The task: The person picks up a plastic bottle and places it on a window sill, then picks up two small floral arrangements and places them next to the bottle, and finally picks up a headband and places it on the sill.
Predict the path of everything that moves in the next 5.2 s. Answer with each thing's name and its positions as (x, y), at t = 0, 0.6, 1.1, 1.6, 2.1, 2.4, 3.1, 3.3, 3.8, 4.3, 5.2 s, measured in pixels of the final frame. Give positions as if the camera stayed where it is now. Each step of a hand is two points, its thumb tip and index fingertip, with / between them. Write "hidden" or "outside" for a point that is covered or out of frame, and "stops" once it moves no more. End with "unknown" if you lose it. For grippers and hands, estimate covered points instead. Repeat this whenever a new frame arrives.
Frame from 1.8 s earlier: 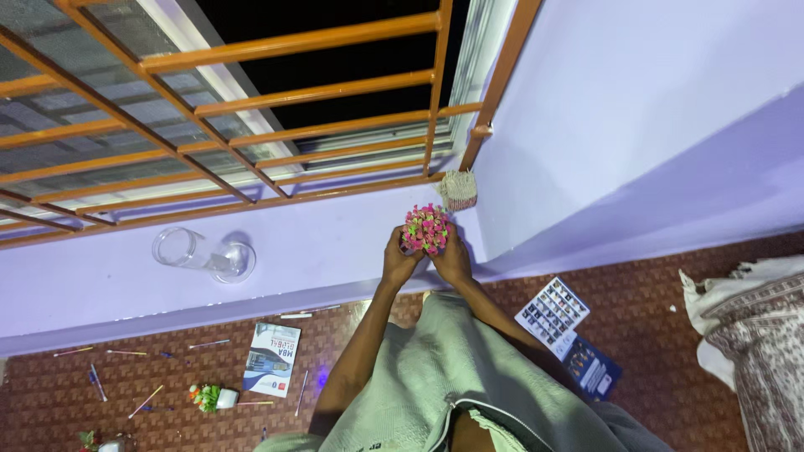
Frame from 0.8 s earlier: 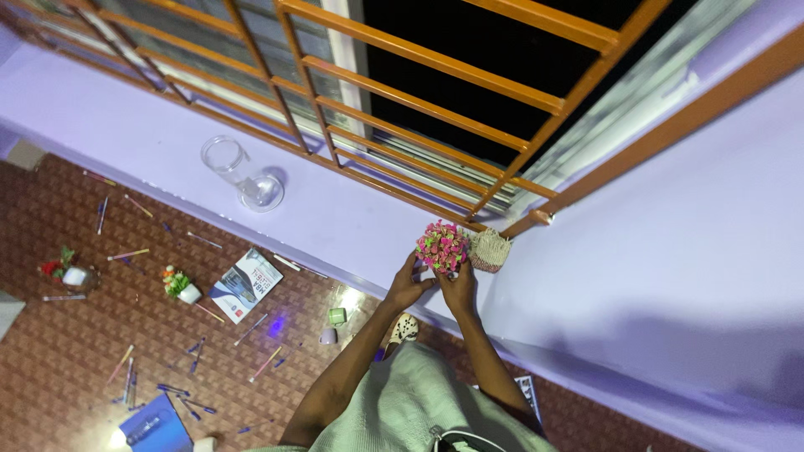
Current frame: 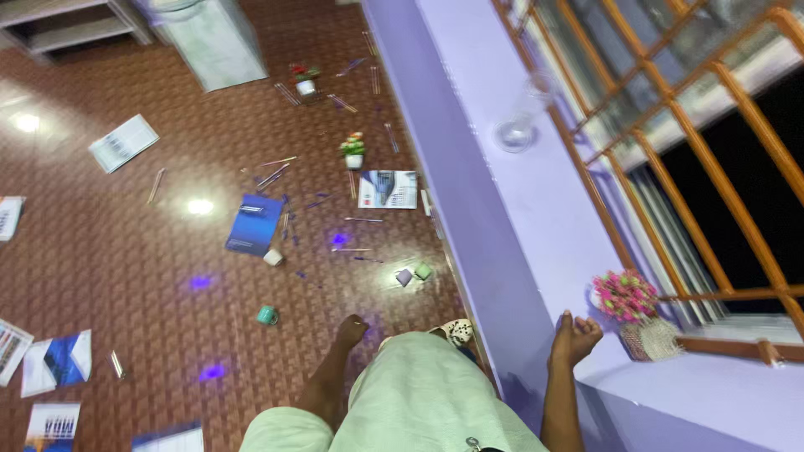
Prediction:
left hand: (370, 317)/(363, 312) (330, 394)/(326, 395) (365, 303)/(362, 302) (348, 364)/(349, 371) (299, 292)/(299, 297) (306, 278)/(307, 280) (276, 185)/(277, 185) (281, 183)/(281, 183) (279, 191)/(280, 193) (287, 135)/(289, 137) (338, 130)/(342, 132)
right hand: (568, 306)/(591, 314) (445, 316)/(456, 304) (455, 302)/(462, 302) (449, 305)/(453, 302) (388, 246)/(388, 242) (406, 254)/(414, 253) (353, 151)/(355, 148) (362, 156)/(365, 157) (391, 173)/(395, 175) (352, 101)/(357, 101) (344, 123)/(349, 124)

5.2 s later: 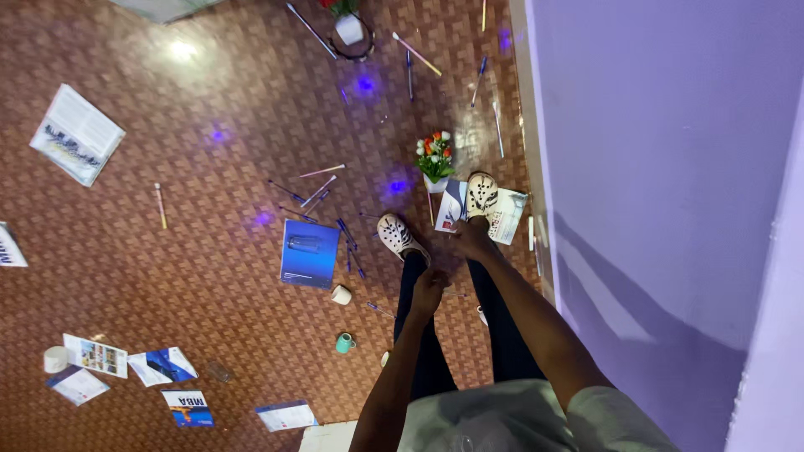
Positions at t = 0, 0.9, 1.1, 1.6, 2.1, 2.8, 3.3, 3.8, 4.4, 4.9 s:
orange and white flowers in white pot: (435, 161) (433, 159) (429, 173) (439, 251) (423, 327) (440, 379) outside outside outside outside
left hand: (442, 277)/(446, 272) (416, 228)/(418, 226) (417, 223)/(418, 218) (445, 279)/(439, 258) (440, 360)/(437, 331) (431, 397)/(439, 372) outside outside outside outside
right hand: (445, 236)/(449, 228) (429, 187)/(450, 172) (430, 203)/(441, 177) (446, 276)/(445, 260) (433, 349)/(428, 324) (446, 432)/(460, 390) outside outside outside outside

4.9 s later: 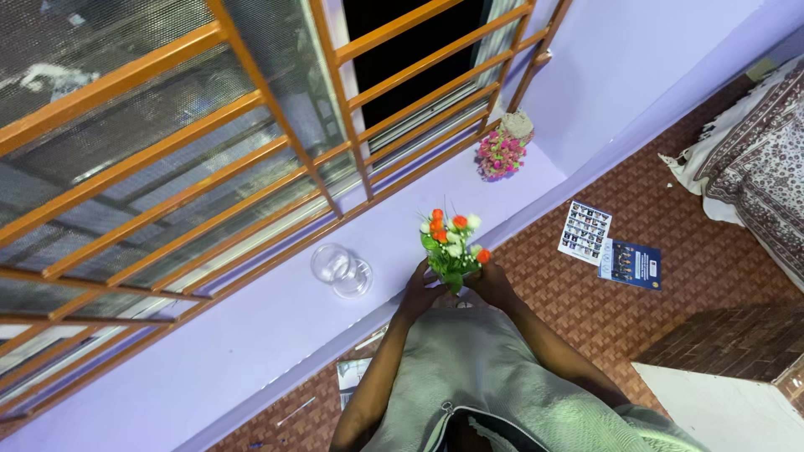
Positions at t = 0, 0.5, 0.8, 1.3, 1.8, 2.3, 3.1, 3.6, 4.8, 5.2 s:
orange and white flowers in white pot: (452, 251) (469, 195) (457, 185) (448, 182) stops
left hand: (450, 287)/(435, 256) (468, 229)/(446, 208) (461, 213)/(439, 199) (453, 209)/(439, 206) (448, 206)/(439, 215) (455, 203)/(441, 208) (454, 207)/(444, 208) (450, 214)/(441, 214) outside (451, 447)/(448, 440)
right hand: (462, 280)/(469, 265) (480, 220)/(478, 206) (468, 209)/(475, 190) (461, 209)/(462, 196) (460, 205)/(466, 198) (463, 205)/(466, 192) (468, 198)/(468, 192) (468, 200)/(467, 193) (469, 270)/(467, 234) (463, 280)/(465, 242)

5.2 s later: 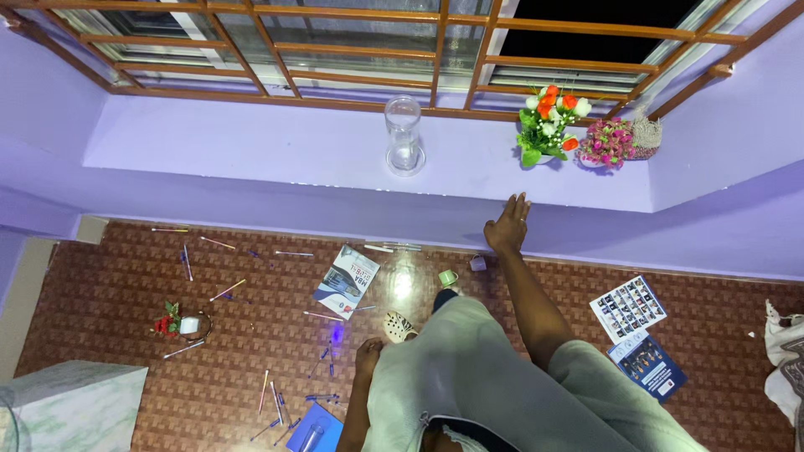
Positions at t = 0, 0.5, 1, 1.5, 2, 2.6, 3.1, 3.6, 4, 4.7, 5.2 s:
left hand: (382, 337)/(384, 333) (393, 344)/(394, 342) (408, 340)/(410, 334) (405, 346)/(407, 345) (403, 357)/(403, 354) (369, 414)/(366, 412) outside outside (209, 443)/(210, 437) (117, 426)/(131, 423) (37, 385)/(40, 385)
right hand: (491, 222)/(517, 194) (513, 187)/(548, 177) (518, 163)/(550, 161) (516, 171)/(552, 168) (498, 230)/(521, 199) (395, 353)/(383, 330) (334, 390)/(325, 378) (303, 353)/(300, 341) (234, 349)/(233, 341) (181, 304)/(187, 302) (86, 293)/(89, 289)

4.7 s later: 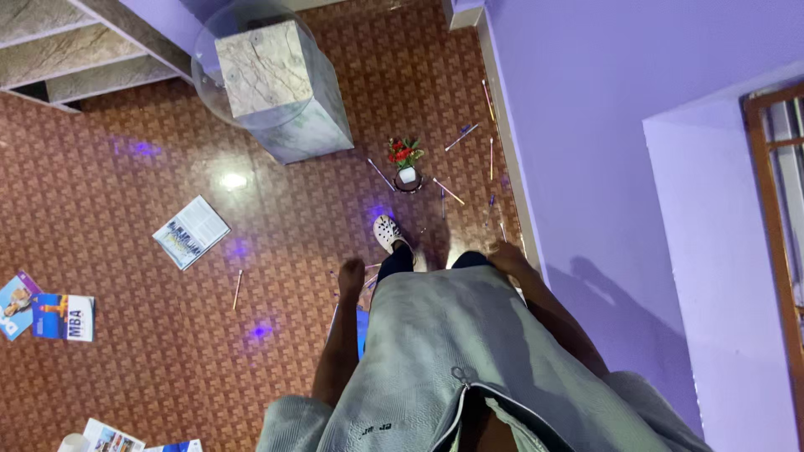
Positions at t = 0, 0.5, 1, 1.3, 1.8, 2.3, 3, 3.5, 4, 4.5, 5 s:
red flowers in white pot: (406, 162) (406, 162) (406, 162) (406, 162) (406, 162) (403, 157) (416, 151) (422, 163) (415, 168) (408, 173) (387, 179)
left hand: (364, 256)/(367, 262) (374, 164)/(371, 161) (414, 209)/(409, 210) (428, 168)/(425, 167) (429, 202)/(430, 199) (425, 206)/(427, 204) (437, 214)/(439, 211) (433, 202)/(431, 203) (440, 175)/(407, 169) (446, 156)/(414, 174) (429, 176)/(397, 186)
right hand: (484, 252)/(485, 252) (469, 160)/(470, 154) (477, 87)/(478, 85) (443, 131)/(440, 129) (401, 167)/(397, 165) (405, 160)/(397, 155) (413, 163)/(413, 159) (422, 172)/(426, 169) (433, 177)/(431, 172) (422, 123)/(409, 122) (423, 172)/(404, 169)

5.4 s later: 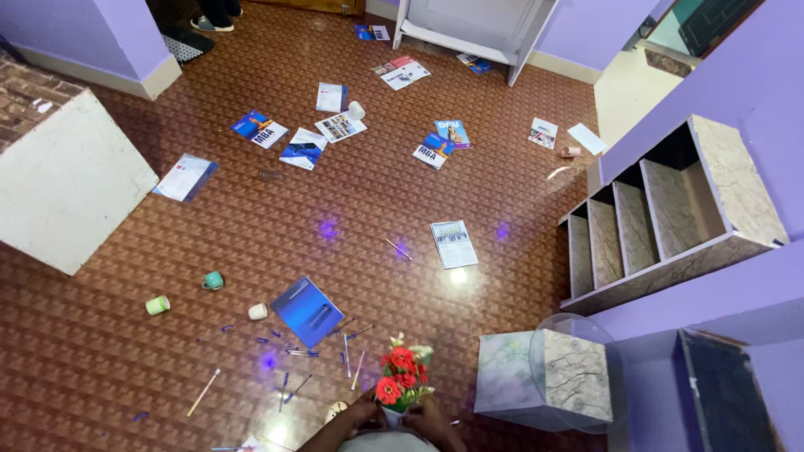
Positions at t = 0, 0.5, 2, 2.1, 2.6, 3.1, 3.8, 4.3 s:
red flowers in white pot: (401, 380) (351, 341) (226, 277) (195, 289) (107, 335) outside outside outside
left hand: (386, 414)/(393, 385) (360, 376)/(362, 364) (236, 304)/(226, 291) (212, 318)/(203, 306) (143, 343)/(143, 343) (25, 302)/(23, 305) outside outside
right hand: (396, 417)/(405, 400) (363, 373)/(364, 356) (240, 304)/(232, 288) (213, 314)/(204, 296) (151, 342)/(119, 320) (32, 297)/(12, 302) outside outside

